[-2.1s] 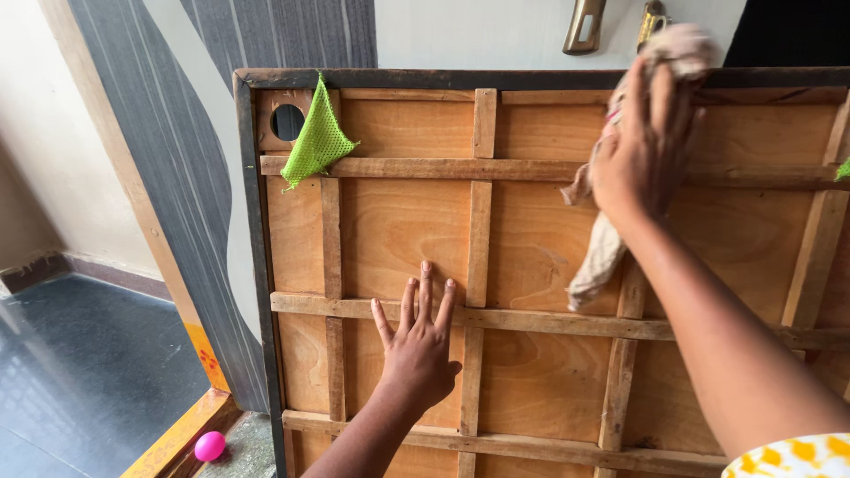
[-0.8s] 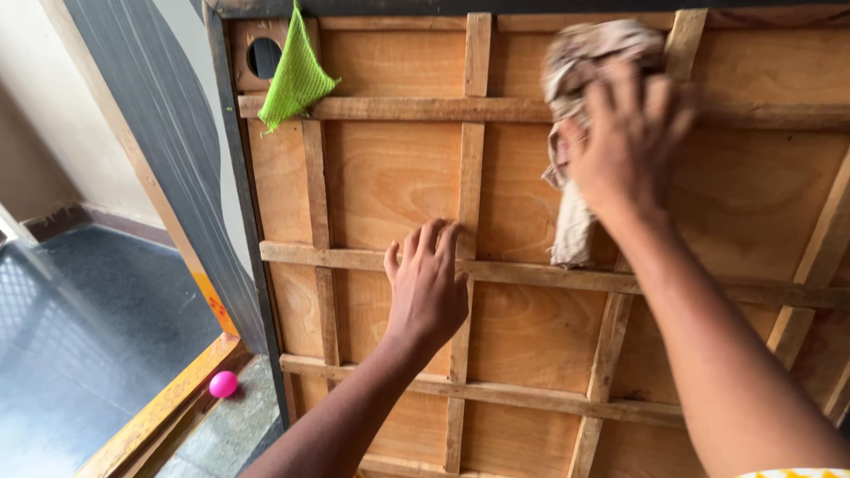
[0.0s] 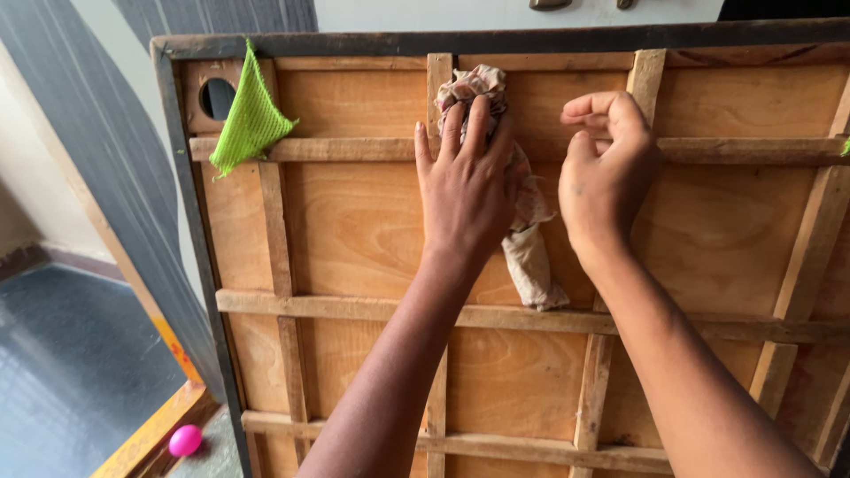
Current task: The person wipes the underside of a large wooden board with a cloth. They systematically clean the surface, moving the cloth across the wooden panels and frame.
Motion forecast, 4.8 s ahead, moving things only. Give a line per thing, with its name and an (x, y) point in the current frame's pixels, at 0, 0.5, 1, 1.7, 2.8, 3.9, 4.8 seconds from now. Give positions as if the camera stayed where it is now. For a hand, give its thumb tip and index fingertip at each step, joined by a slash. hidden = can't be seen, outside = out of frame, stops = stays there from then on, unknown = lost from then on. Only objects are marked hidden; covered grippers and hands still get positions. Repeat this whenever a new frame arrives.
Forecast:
beige patterned cloth: (511, 179) (379, 151) (428, 161) (407, 151) (282, 177) (269, 239) (261, 235)
left hand: (517, 170)/(510, 111) (336, 114)/(341, 92) (420, 143)/(422, 97) (388, 132)/(406, 111) (245, 154)/(228, 136) (257, 228)/(249, 183) (310, 225)/(306, 196)
right hand: (581, 141)/(574, 113) (565, 154)/(566, 115) (567, 150)/(568, 117) (570, 149)/(568, 113) (563, 150)/(566, 115) (525, 209)/(565, 132) (542, 214)/(566, 152)

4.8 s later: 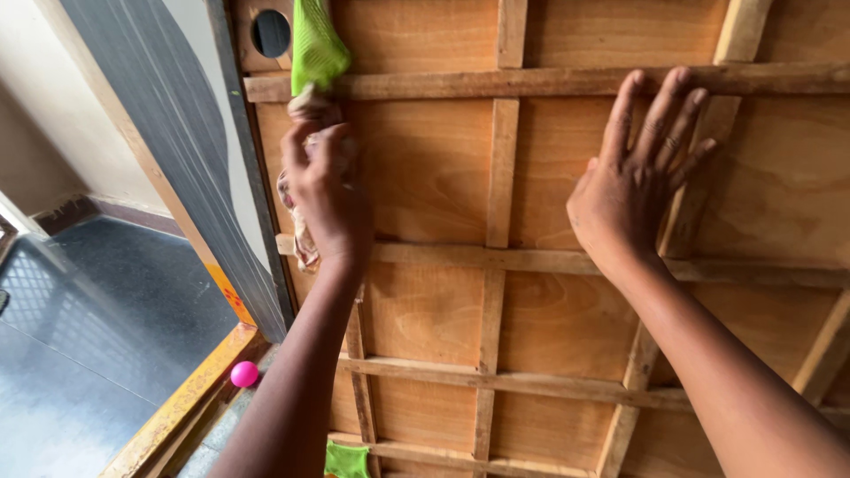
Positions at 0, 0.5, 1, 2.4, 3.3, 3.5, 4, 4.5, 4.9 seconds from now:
beige patterned cloth: (305, 179) (400, 208) (462, 170) (474, 177) (458, 272) (469, 247) (491, 167) (396, 193) (460, 220)
left hand: (354, 169)/(350, 137) (403, 180)/(418, 139) (481, 151)/(486, 109) (475, 158)/(489, 139) (474, 232)/(487, 231) (454, 199)/(471, 190) (479, 133)/(491, 115) (370, 149)/(374, 140) (469, 207)/(481, 206)
right hand: (601, 153)/(641, 80) (590, 161)/(640, 75) (590, 164)/(636, 81) (598, 176)/(606, 93) (604, 188)/(601, 93) (603, 191)/(607, 93) (609, 200)/(604, 105) (573, 200)/(585, 122) (593, 207)/(600, 114)

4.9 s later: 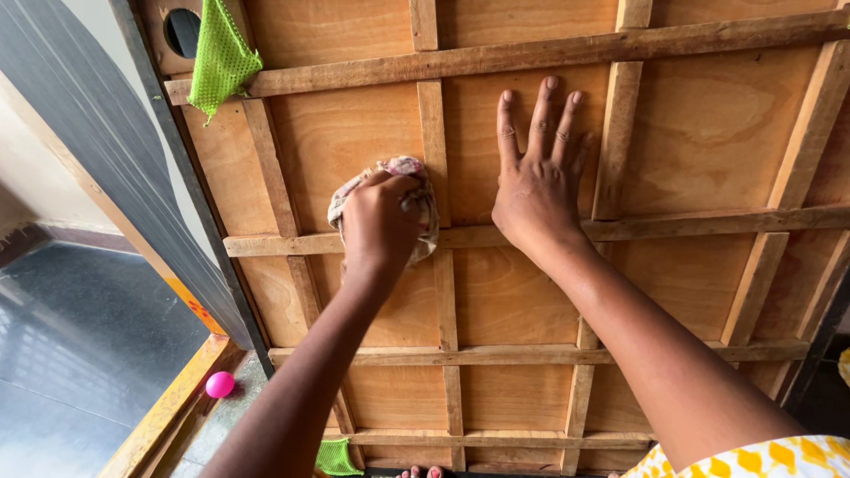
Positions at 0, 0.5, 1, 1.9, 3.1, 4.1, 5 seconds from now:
beige patterned cloth: (396, 206) (403, 188) (310, 263) (459, 266) (515, 170) (554, 159) (494, 174)
left hand: (402, 192)/(415, 190) (402, 155)/(409, 155) (296, 229)/(297, 237) (361, 201)/(370, 184) (447, 231)/(412, 170) (424, 239)/(409, 177) (412, 237)/(416, 179)
right hand: (519, 179)/(509, 89) (512, 189)/(495, 98) (488, 208)/(478, 133) (476, 235)/(484, 231) (468, 152)/(479, 110) (561, 96)/(570, 88) (502, 146)/(484, 113)

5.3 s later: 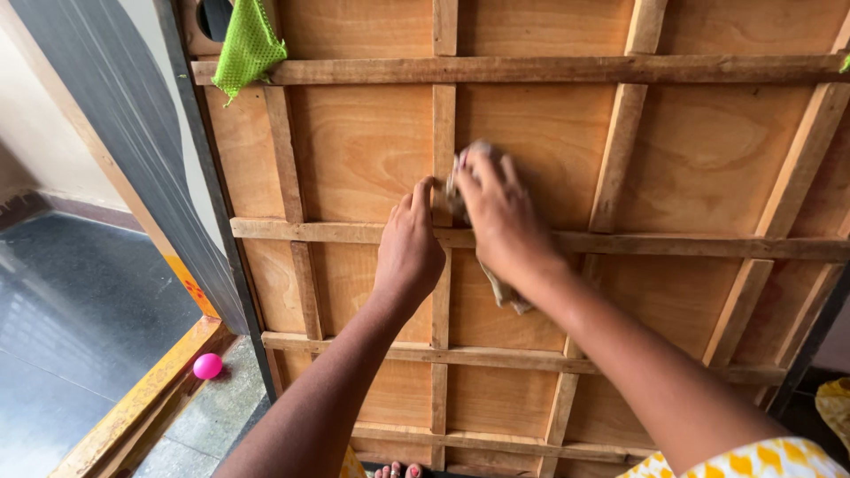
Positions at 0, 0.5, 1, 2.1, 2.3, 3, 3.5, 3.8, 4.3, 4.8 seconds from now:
beige patterned cloth: (481, 219) (589, 273) (545, 296) (533, 255) (556, 185) (545, 147) (540, 125) (488, 110) (510, 85) (587, 116)
left hand: (417, 226)/(426, 175) (419, 239)/(426, 211) (417, 249)/(421, 218) (428, 243)/(423, 219) (423, 238)/(422, 218) (425, 235)/(423, 202) (428, 241)/(423, 209) (420, 243)/(419, 214) stops
right hand: (490, 208)/(462, 173) (573, 212)/(558, 205) (555, 230)/(539, 219) (561, 260)/(553, 233) (578, 169)/(576, 143) (572, 136)/(546, 96) (544, 114)/(524, 67) (487, 111)/(476, 76) (503, 133)/(472, 94) (579, 67)/(582, 52)

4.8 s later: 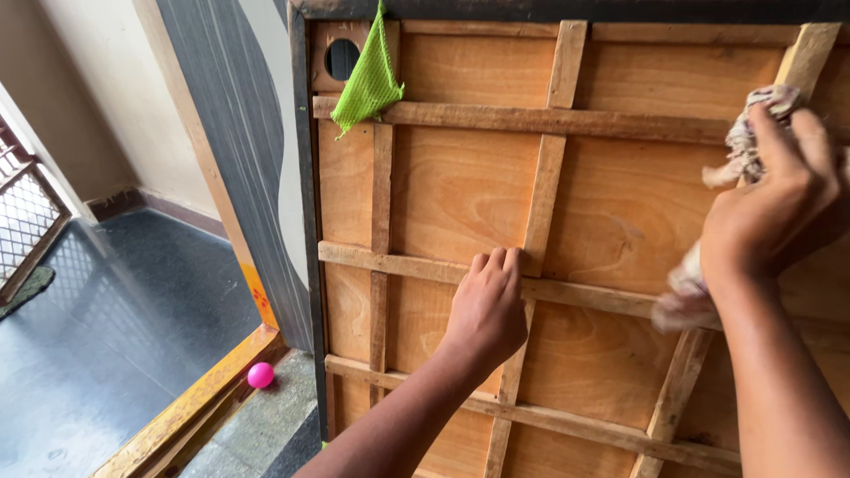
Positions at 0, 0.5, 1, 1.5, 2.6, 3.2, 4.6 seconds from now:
beige patterned cloth: (733, 193) (684, 212) (577, 212) (634, 347) (591, 359) (645, 332) (620, 185)
right hand: (731, 139)/(736, 124) (723, 166)/(704, 110) (583, 224)/(566, 190) (656, 318)/(642, 297) (599, 311)/(588, 285) (666, 285)/(657, 249) (648, 232)/(592, 191)

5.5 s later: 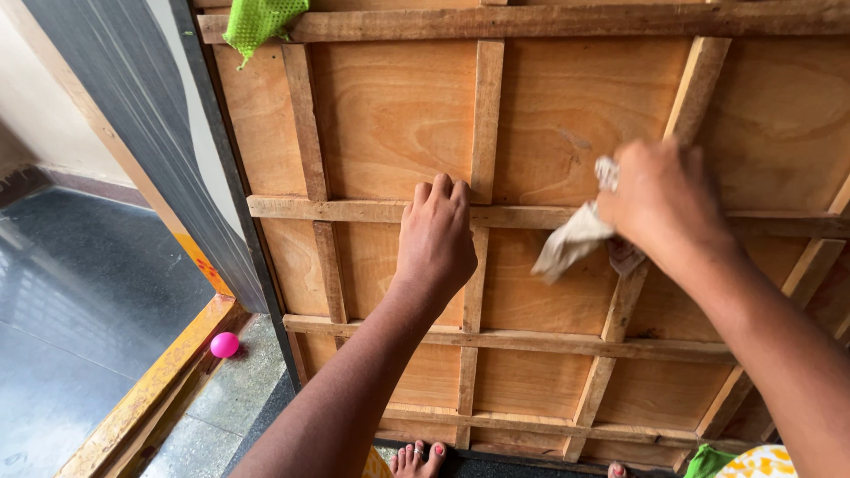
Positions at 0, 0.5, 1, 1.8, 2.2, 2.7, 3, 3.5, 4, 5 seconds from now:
beige patterned cloth: (594, 223) (534, 211) (506, 133) (586, 248) (635, 257) (696, 172) (650, 243) (738, 123) (810, 177) (649, 256)
left hand: (452, 229)/(458, 204) (466, 220)/(459, 198) (460, 197)/(458, 164) (466, 221)/(459, 188) (455, 230)/(456, 195) (456, 225)/(456, 192) (455, 226)/(456, 191) (575, 240)/(612, 160) (616, 267)/(631, 211) (601, 256)/(621, 215)
right hand: (618, 187)/(628, 186) (547, 196)/(521, 176) (504, 186)/(490, 112) (568, 225)/(542, 196) (636, 223)/(629, 214) (693, 165)/(729, 95) (686, 217)/(694, 192) (711, 149)/(745, 68) (824, 198)/outside (683, 239)/(674, 216)

